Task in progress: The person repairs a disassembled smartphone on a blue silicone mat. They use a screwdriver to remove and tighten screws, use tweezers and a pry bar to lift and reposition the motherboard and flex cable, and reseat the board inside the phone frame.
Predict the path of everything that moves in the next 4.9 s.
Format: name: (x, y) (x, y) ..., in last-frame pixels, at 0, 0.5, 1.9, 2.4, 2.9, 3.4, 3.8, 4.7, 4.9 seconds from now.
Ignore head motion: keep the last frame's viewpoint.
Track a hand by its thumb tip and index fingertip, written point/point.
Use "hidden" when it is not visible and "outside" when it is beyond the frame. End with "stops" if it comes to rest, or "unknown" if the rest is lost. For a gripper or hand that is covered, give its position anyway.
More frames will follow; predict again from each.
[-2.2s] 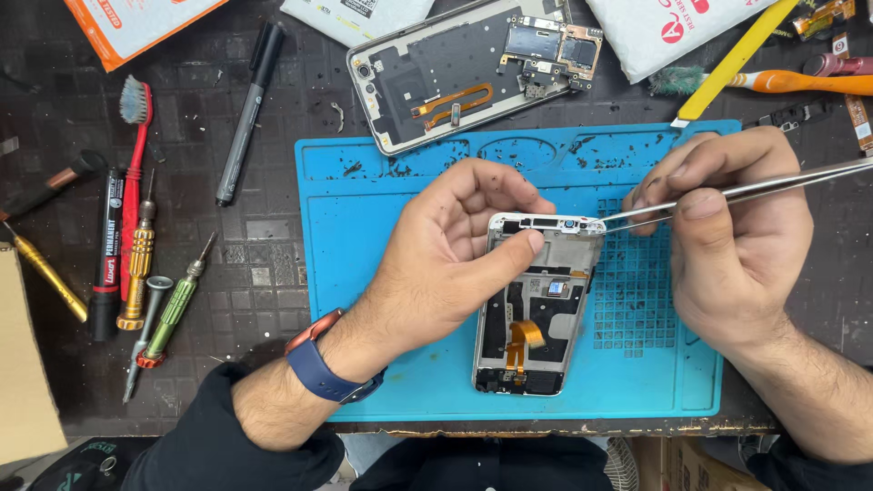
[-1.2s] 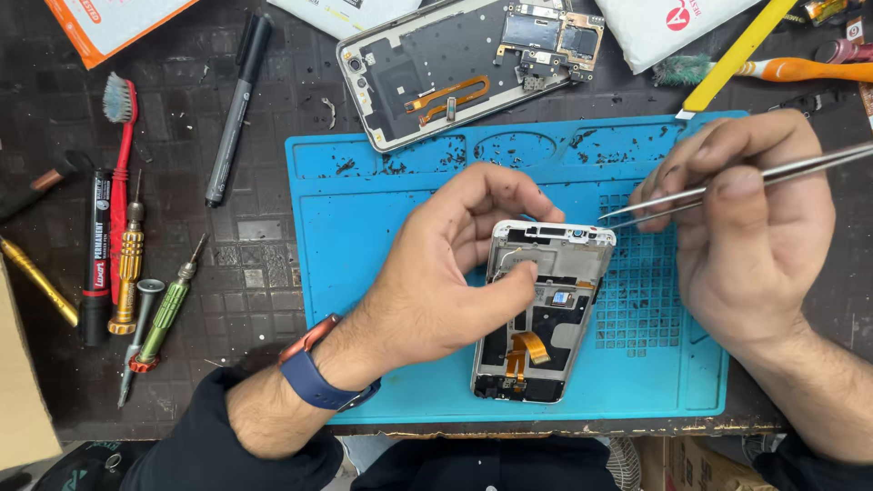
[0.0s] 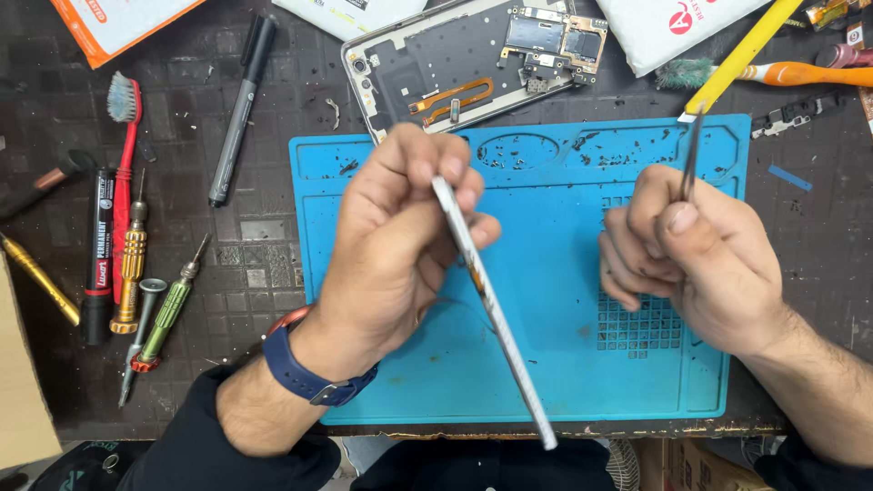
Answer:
phone frame with orange flex cable: (491, 308) (499, 312) (554, 277) (558, 272) (543, 276) (541, 252) (524, 217) (513, 258) (516, 268)
metal tweezers: (689, 170) (679, 178) (648, 209) (642, 193) (637, 195) (653, 170) (647, 171) (629, 217) (619, 228)
left hand: (455, 206)/(421, 185) (473, 225)/(443, 204) (488, 221)/(489, 179) (519, 225)/(538, 172) (503, 215)/(533, 173) (478, 177)/(510, 139) (416, 157)/(436, 103) (452, 164)/(409, 235) (449, 193)/(431, 236)
right hand: (687, 207)/(663, 255) (678, 220)/(660, 262) (625, 271)/(623, 250) (596, 239)/(619, 227) (593, 255)/(593, 212) (617, 224)/(611, 181) (607, 220)/(596, 201) (593, 243)/(584, 225) (587, 256)/(582, 239)

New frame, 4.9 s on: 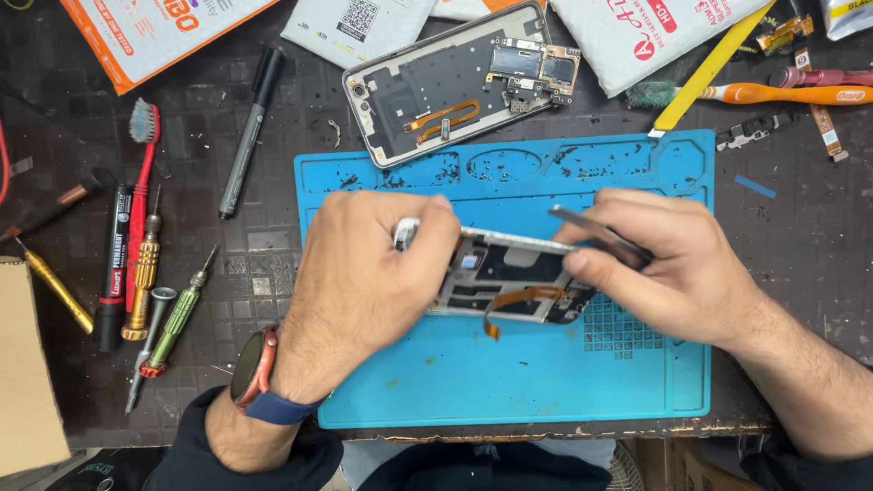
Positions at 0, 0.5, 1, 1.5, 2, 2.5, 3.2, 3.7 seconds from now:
phone frame with orange flex cable: (507, 276) (510, 302) (507, 290) (500, 285) (511, 288) stops
metal tweezers: (604, 237) (589, 268) (591, 255) hidden hidden hidden hidden hidden
left hand: (442, 205)/(426, 246) (495, 263)/(468, 275) (496, 252)/(458, 260) (485, 224)/(460, 232) (535, 297)/(514, 255) (523, 343)/(540, 244) (525, 342)/(534, 250) (525, 344)/(533, 249)
right hand: (575, 264)/(570, 249) (566, 296)/(564, 266) (563, 284)/(568, 249) (586, 265)/(580, 245) (828, 76)/(804, 80) (857, 53)/(825, 51) (870, 18)/(804, 36) (859, 42)/(825, 49)

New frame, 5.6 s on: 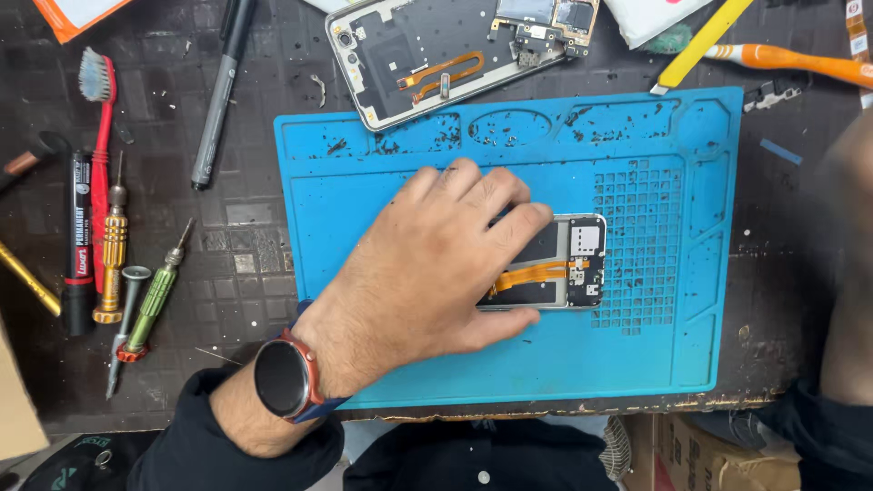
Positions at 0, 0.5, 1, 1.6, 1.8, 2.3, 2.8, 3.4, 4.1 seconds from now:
dark red precision screwdriver: hidden (774, 152) (693, 193) (692, 195) (690, 195) (683, 209) (686, 212) (688, 206) (682, 218)
right hand: (853, 46)/(869, 27) (713, 140)/(724, 117) (653, 207)/(673, 180) (651, 212)/(680, 179) (649, 212)/(673, 182) (637, 217)/(674, 180) (645, 213)/(661, 193) (656, 213)/(728, 163) (678, 237)/(726, 210)

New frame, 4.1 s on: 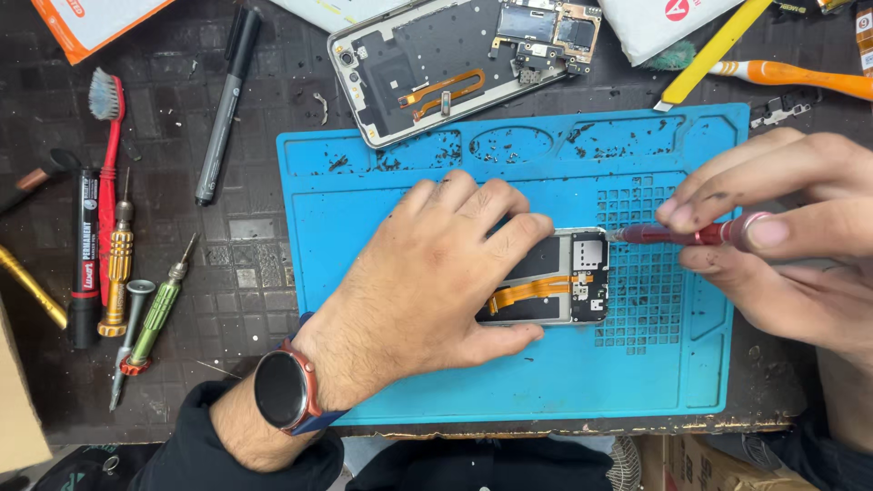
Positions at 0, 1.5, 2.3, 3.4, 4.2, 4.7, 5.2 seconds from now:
dark red precision screwdriver: (689, 236) (680, 253) (682, 245) (680, 243) (682, 233) (677, 237) (681, 230)
right hand: (685, 253)/(734, 229) (658, 277)/(706, 269) (671, 261)/(721, 243) (687, 253)/(731, 236) (677, 257)/(749, 216) (663, 252)/(738, 222) (676, 236)/(727, 209)

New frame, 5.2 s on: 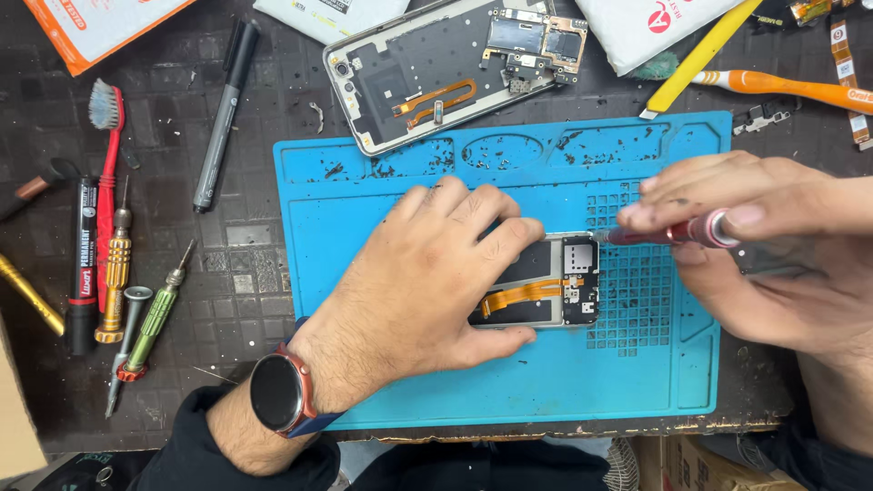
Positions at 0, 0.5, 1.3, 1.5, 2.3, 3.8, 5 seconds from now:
dark red precision screwdriver: (668, 233) (662, 244) (669, 237) (673, 225) (664, 235) (686, 235) (659, 268)
left hand: (522, 338)/(531, 234) (523, 338)/(528, 233) (523, 338)/(530, 235) (523, 338)/(530, 235) (522, 340)/(530, 235) (445, 173)/(443, 160) (478, 190)/(482, 163)
right hand: (665, 240)/(711, 213) (653, 264)/(710, 236) (650, 257)/(728, 217) (675, 226)/(735, 192) (661, 254)/(735, 220) (693, 233)/(769, 193) (664, 276)/(727, 228)

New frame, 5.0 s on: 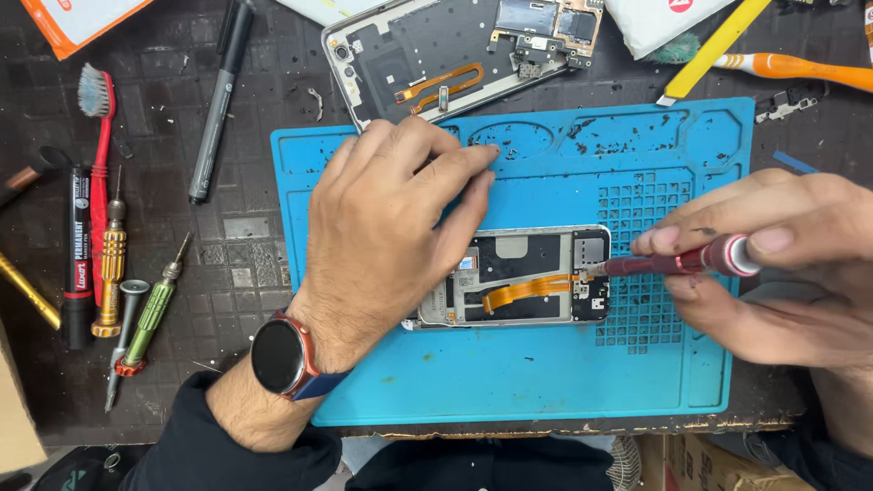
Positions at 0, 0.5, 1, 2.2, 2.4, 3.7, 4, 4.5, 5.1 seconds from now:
phone frame with orange flex cable: (506, 277) (506, 277) (506, 277) (506, 277) (506, 277) (548, 271) stops
dark red precision screwdriver: (672, 263) (655, 287) (643, 310) (640, 304) (641, 304) (652, 293) (635, 294) (652, 289) (640, 287)
left hand: (483, 181)/(488, 153) (466, 165)/(461, 149) (459, 179)/(467, 166) (473, 189)/(479, 175) (476, 192)/(483, 179) (537, 312)/(522, 302) (534, 309)/(520, 300) (531, 304)/(517, 294) (533, 292)/(508, 283)
right hand: (676, 271)/(747, 222) (644, 300)/(710, 288) (678, 337)/(652, 292) (622, 316)/(661, 317) (635, 299)/(671, 302) (642, 296)/(668, 288) (629, 310)/(666, 299) (650, 313)/(685, 300) (644, 297)/(662, 282)

